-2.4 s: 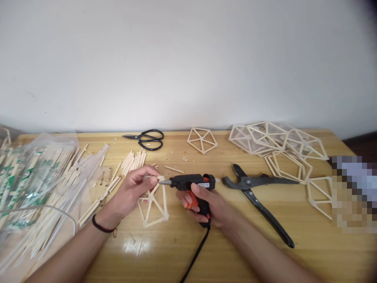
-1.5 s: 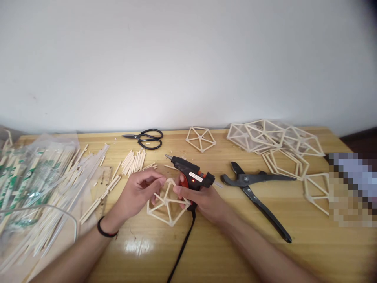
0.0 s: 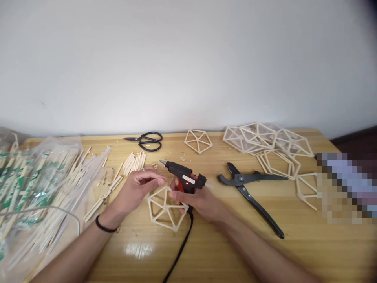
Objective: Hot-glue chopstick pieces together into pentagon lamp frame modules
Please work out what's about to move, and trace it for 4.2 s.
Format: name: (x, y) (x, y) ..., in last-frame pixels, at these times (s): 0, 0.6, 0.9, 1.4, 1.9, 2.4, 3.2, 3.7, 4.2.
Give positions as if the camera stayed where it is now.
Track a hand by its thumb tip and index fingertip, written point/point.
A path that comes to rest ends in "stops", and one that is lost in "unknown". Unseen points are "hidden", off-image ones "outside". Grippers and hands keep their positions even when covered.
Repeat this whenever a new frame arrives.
black and orange hot glue gun: (185, 177) (195, 170) (197, 167) (196, 166) (192, 168) (197, 174) (233, 226) (216, 254) hidden
pentagon chopstick frame with spokes: (167, 208) (174, 197) (179, 197) (178, 194) (175, 194) (174, 199) (184, 237) (175, 257) (166, 251)
left hand: (167, 180)/(166, 186) (144, 161)/(137, 176) (141, 161)/(134, 178) (145, 169)/(134, 173) (152, 167)/(154, 172) (138, 181)/(143, 181) (150, 240)/(154, 224) outside/(173, 236) (174, 273)/(177, 234)
right hand: (168, 194)/(173, 191) (179, 183)/(184, 178) (182, 180)/(186, 176) (182, 179)/(184, 174) (178, 180)/(178, 175) (180, 188)/(178, 176) (208, 241)/(202, 212) (184, 270)/(184, 238) unknown

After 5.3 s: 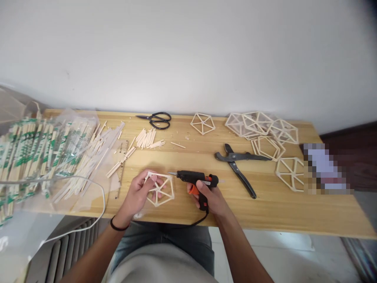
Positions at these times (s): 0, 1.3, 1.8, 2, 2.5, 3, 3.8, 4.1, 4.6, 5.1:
black and orange hot glue gun: (197, 180) (196, 180) (196, 181) (196, 182) (196, 181) (196, 182) (198, 179) (200, 179) (198, 185) (200, 188)
pentagon chopstick frame with spokes: (158, 189) (158, 186) (158, 187) (158, 186) (158, 186) (155, 184) (157, 190) (162, 188) (165, 198) (167, 200)
left hand: (157, 175)/(158, 179) (158, 172)/(158, 180) (158, 173)/(158, 180) (158, 173)/(158, 179) (159, 173)/(159, 180) (155, 170)/(155, 176) (156, 176)/(159, 182) (163, 181)/(167, 179) (173, 196)/(170, 195) (174, 196)/(172, 197)
right hand: (196, 180)/(188, 190) (191, 181)/(187, 192) (189, 182)/(188, 193) (189, 183)/(188, 194) (189, 183)/(189, 194) (189, 184)/(188, 193) (195, 181)/(188, 191) (197, 179)/(191, 190) (195, 187)/(188, 195) (198, 190)/(192, 199)

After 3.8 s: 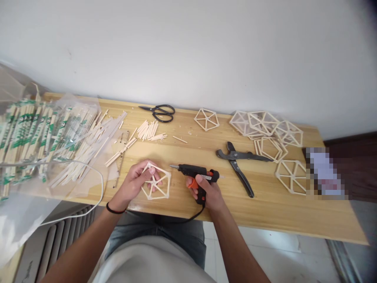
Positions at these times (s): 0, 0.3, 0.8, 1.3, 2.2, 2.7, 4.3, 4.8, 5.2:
black and orange hot glue gun: (198, 174) (200, 174) (197, 180) (199, 182) (217, 201) (215, 208) hidden hidden hidden
pentagon chopstick frame with spokes: (156, 182) (161, 180) (164, 189) (165, 193) (161, 182) (163, 180) (157, 172) (154, 166) (159, 141)
left hand: (156, 168)/(158, 174) (163, 173)/(166, 172) (171, 188)/(168, 188) (173, 189)/(170, 189) (165, 176)/(175, 171) (162, 176)/(175, 172) (157, 168)/(171, 164) (157, 163)/(169, 158) (167, 139)/(158, 156)
right hand: (195, 176)/(187, 185) (197, 174)/(189, 185) (194, 181)/(186, 189) (197, 183)/(190, 193) (194, 202)/(200, 204) (189, 199)/(197, 214) unknown

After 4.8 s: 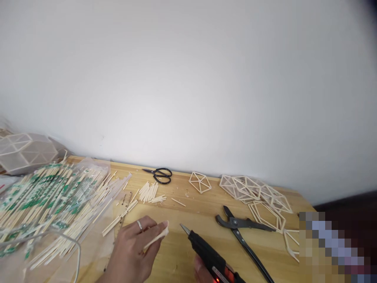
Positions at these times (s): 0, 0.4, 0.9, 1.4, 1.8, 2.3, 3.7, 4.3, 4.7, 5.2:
black and orange hot glue gun: hidden hidden (204, 204) (202, 217) stops
pentagon chopstick frame with spokes: (157, 236) (162, 206) (159, 202) (163, 203) (164, 204) (166, 209) (165, 205) (166, 207) (168, 213) (167, 214)
left hand: (159, 231)/(171, 227) (169, 205)/(161, 223) (167, 197)/(160, 205) (169, 201)/(170, 207) (171, 203)/(171, 209) (172, 204)/(172, 212) (168, 203)/(171, 200) (172, 205)/(174, 209) stops

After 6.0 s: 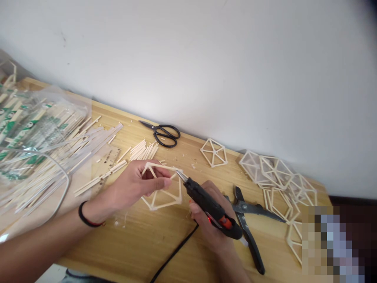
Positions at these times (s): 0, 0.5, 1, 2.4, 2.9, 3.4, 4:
black and orange hot glue gun: (209, 206) (216, 206) (210, 206) hidden (217, 204) (218, 202) (213, 201)
pentagon chopstick frame with spokes: (161, 186) (161, 185) (161, 187) (162, 180) (163, 178) (161, 179) (160, 189)
left hand: (173, 181)/(171, 180) (173, 179)/(170, 179) (172, 182)/(169, 182) (173, 179)/(168, 183) (170, 178)/(178, 177) (173, 179)/(171, 177) (172, 183)/(165, 167)

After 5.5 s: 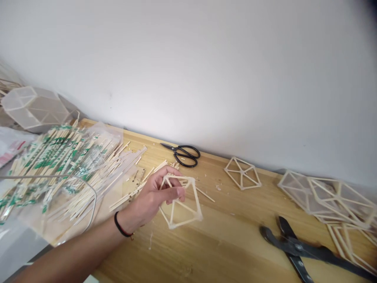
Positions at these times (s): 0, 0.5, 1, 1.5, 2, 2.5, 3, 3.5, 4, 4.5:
black and orange hot glue gun: hidden hidden (255, 224) (234, 216) (230, 216) (232, 220) (232, 219) (233, 214) stops
pentagon chopstick frame with spokes: (180, 200) (180, 202) (180, 206) (185, 211) (183, 212) (183, 212) (183, 214) stops
left hand: (186, 190)/(180, 181) (187, 191)/(180, 181) (195, 205)/(182, 187) (197, 208)/(184, 196) (197, 207)/(185, 196) (196, 205)/(185, 196) (197, 210)/(185, 200) stops

